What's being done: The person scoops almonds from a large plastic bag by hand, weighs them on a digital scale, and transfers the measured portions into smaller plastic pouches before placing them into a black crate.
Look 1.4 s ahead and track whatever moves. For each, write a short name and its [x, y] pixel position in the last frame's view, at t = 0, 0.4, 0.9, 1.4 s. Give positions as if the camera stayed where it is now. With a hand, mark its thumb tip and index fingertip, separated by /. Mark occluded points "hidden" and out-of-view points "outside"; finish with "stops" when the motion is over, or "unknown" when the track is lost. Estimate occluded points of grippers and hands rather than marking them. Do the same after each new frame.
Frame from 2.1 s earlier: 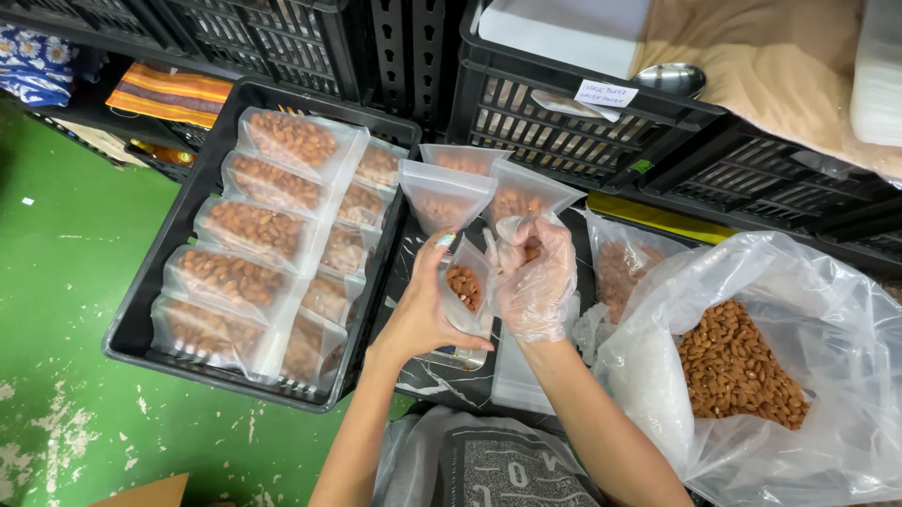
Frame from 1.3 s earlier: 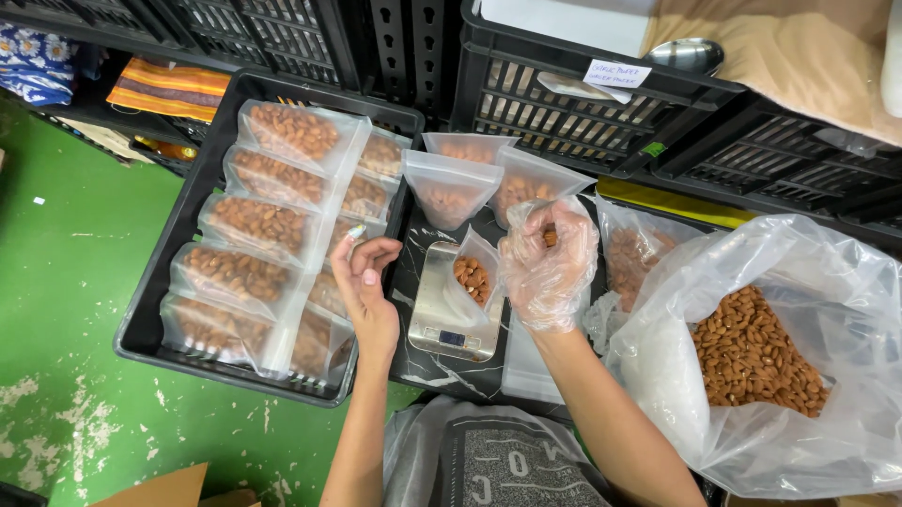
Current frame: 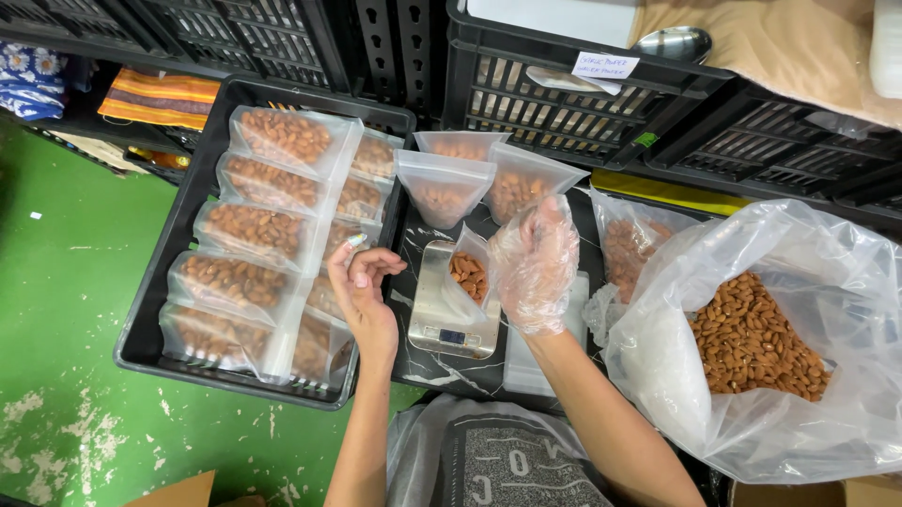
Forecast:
left hand: [352, 274]/[352, 241] [373, 272]/[388, 247] [431, 286]/[447, 287] [491, 291]/[495, 294]
right hand: [540, 194]/[539, 254] [574, 192]/[559, 260] [645, 222]/[610, 241] [779, 250]/[734, 258]

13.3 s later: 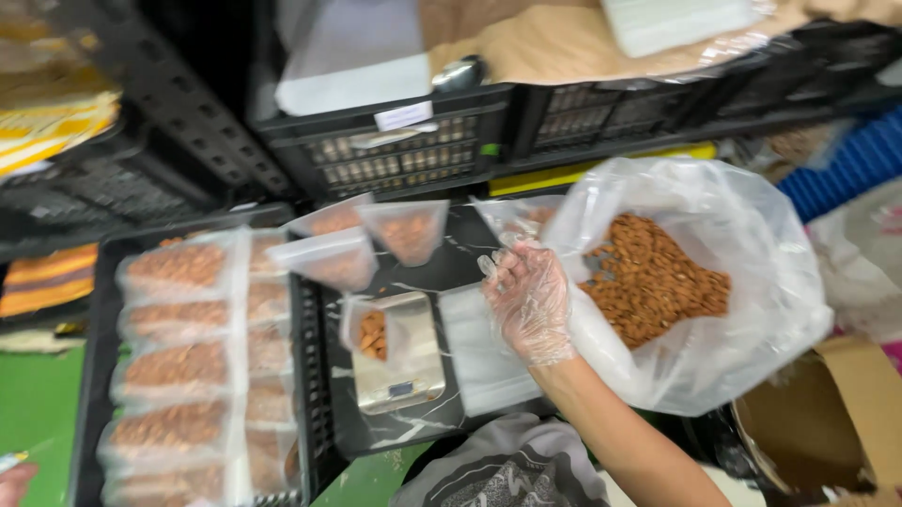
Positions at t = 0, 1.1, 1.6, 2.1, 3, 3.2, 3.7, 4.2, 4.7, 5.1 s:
handful of almonds: hidden hidden hidden hidden hidden hidden [631, 274] [634, 274] [627, 270] [553, 267]
right hand: [527, 252]/[520, 250] [701, 258]/[684, 251] [474, 240]/[473, 241] [517, 256]/[506, 268] [572, 324]/[571, 328] [592, 301]/[594, 314] [634, 244]/[635, 254] [625, 251]/[635, 257] [612, 238]/[626, 247] [544, 233]/[561, 245]

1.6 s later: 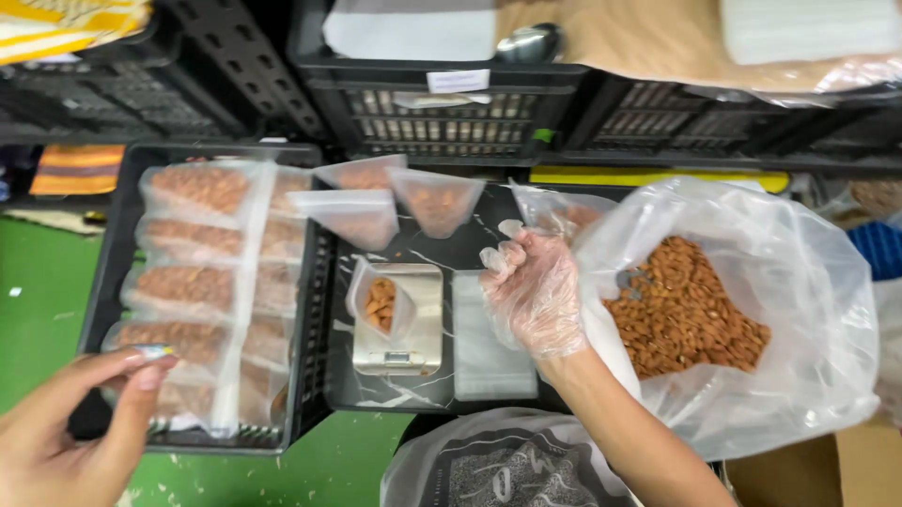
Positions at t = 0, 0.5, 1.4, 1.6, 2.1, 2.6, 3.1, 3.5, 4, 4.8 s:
handful of almonds: hidden hidden hidden hidden [680, 306] [684, 308] [678, 302] [599, 281] [423, 268] hidden
left hand: [152, 364]/[154, 352] [382, 400]/[379, 383] [581, 383]/[553, 378] [579, 384]/[552, 379] [573, 396]/[550, 391] [521, 414]/[510, 406] [386, 412]/[353, 395] [402, 377]/[327, 273] [411, 362]/[339, 261] [402, 368]/[334, 261]
right hand: [525, 237]/[524, 238] [566, 264]/[551, 274] [599, 341]/[596, 343] [627, 323]/[626, 336] [692, 276]/[691, 287] [681, 280]/[691, 290] [671, 264]/[685, 278] [599, 242]/[615, 260] [435, 216]/[443, 247] [407, 219]/[401, 262]

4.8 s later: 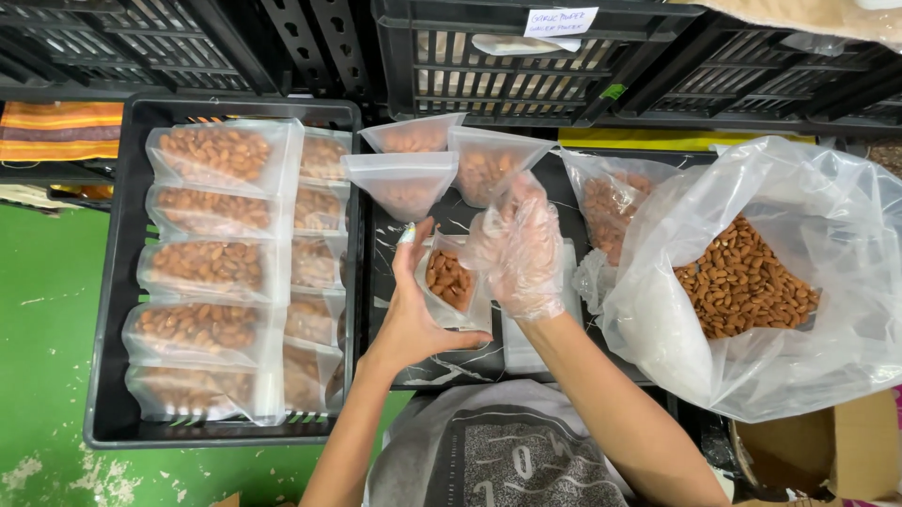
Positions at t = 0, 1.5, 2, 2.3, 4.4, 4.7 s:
left hand: [491, 341]/[415, 229] [302, 346]/[297, 325] [551, 360]/[560, 357] [700, 347]/[696, 350] [403, 375]/[374, 340] [416, 393]/[379, 355]
right hand: [513, 179]/[507, 227] [550, 194]/[546, 260] [804, 255]/[750, 292] outside/[848, 299] [536, 242]/[521, 250] [459, 272]/[447, 283]

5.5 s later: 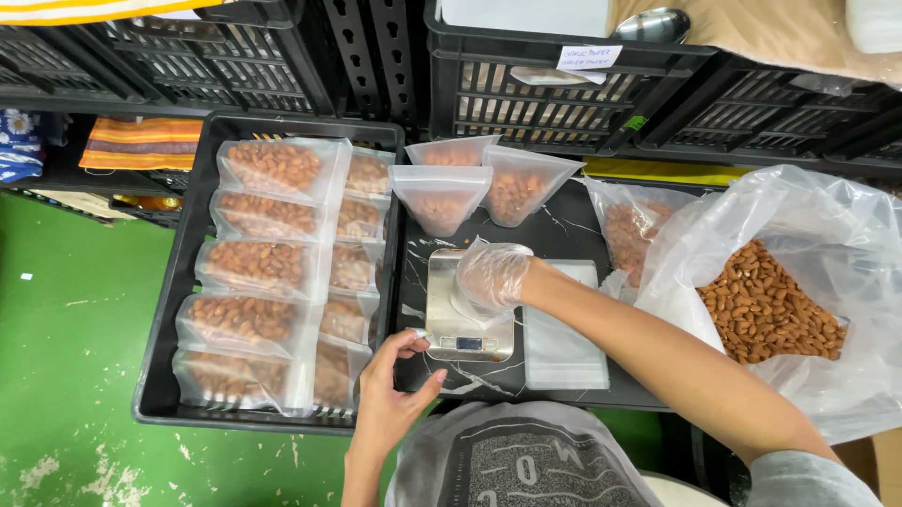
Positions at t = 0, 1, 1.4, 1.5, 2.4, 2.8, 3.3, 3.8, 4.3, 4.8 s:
small clear pouch of almonds: [475, 299] [475, 299] [475, 299] [475, 299] [475, 299] [475, 299] [478, 278] [461, 273] [471, 276] [460, 293]
left hand: [442, 371]/[419, 335] [454, 372]/[438, 338] [569, 372]/[560, 358] [606, 369]/[599, 356] [593, 386]/[587, 376] [551, 399]/[549, 382] [419, 287]/[434, 264] [449, 276]/[448, 242] [438, 262]/[436, 233] [431, 290]/[431, 279]
right hand: [486, 292]/[503, 293] [505, 271]/[500, 277] [691, 290]/[660, 283] [770, 303]/[743, 302] [745, 240]/[766, 282] [677, 246]/[680, 237] [526, 255]/[495, 247] [479, 258]/[453, 251] [475, 264]/[459, 241] [471, 314]/[473, 286]

